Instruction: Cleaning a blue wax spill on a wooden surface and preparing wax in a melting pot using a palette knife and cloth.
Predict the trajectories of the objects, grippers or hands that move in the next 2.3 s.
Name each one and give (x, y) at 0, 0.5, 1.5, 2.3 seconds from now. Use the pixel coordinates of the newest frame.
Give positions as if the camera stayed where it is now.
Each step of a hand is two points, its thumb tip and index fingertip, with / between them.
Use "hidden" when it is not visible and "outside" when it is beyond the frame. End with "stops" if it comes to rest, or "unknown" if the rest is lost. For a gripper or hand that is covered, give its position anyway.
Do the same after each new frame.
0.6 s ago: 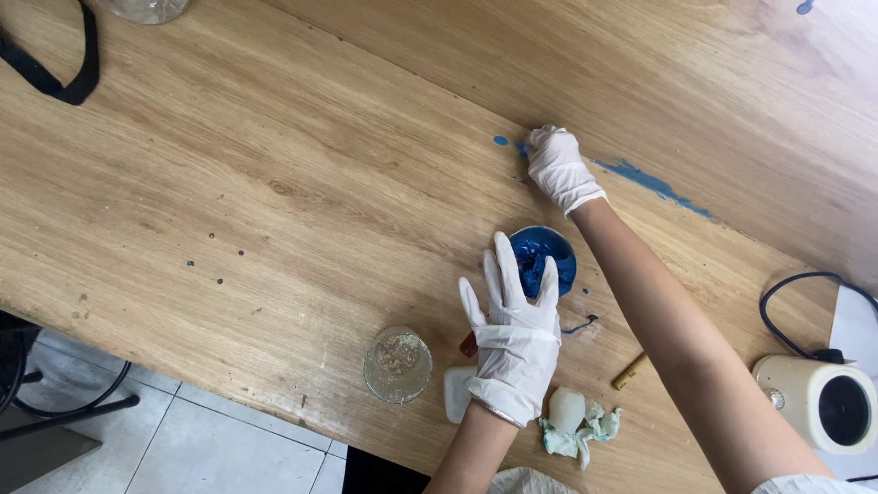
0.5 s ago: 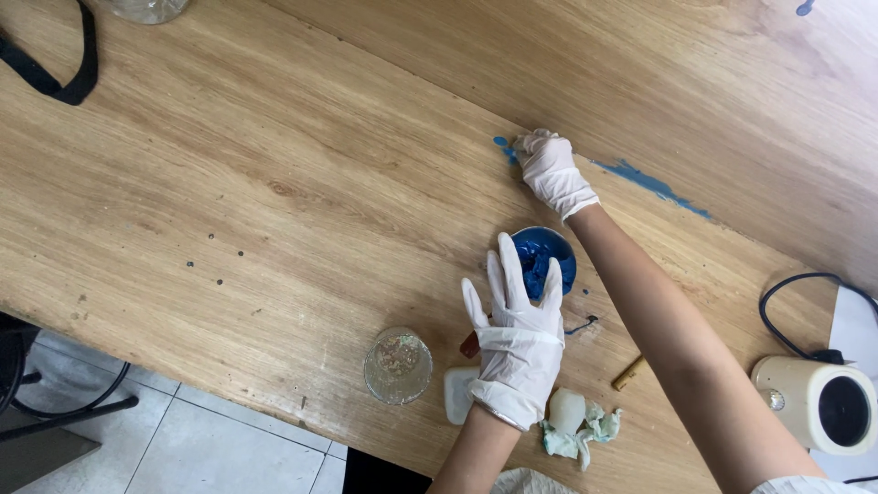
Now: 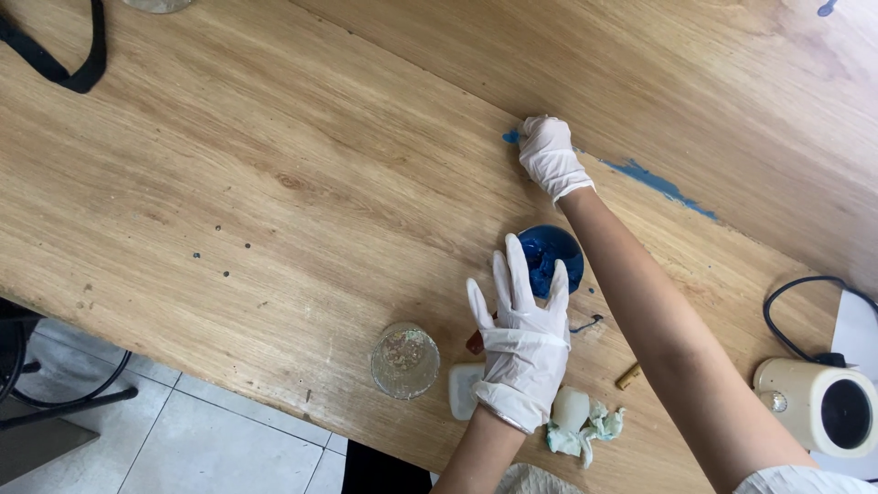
wax-stained white wiping cloth: (527, 132) (494, 141) (580, 268) (564, 261)
left hand: (560, 315)/(558, 263) (550, 304)/(542, 254) (570, 252)/(556, 240) (545, 262)/(536, 230)
right hand: (523, 134)/(517, 133) (497, 144)/(491, 137) (591, 285)/(589, 274) (576, 277)/(577, 263)

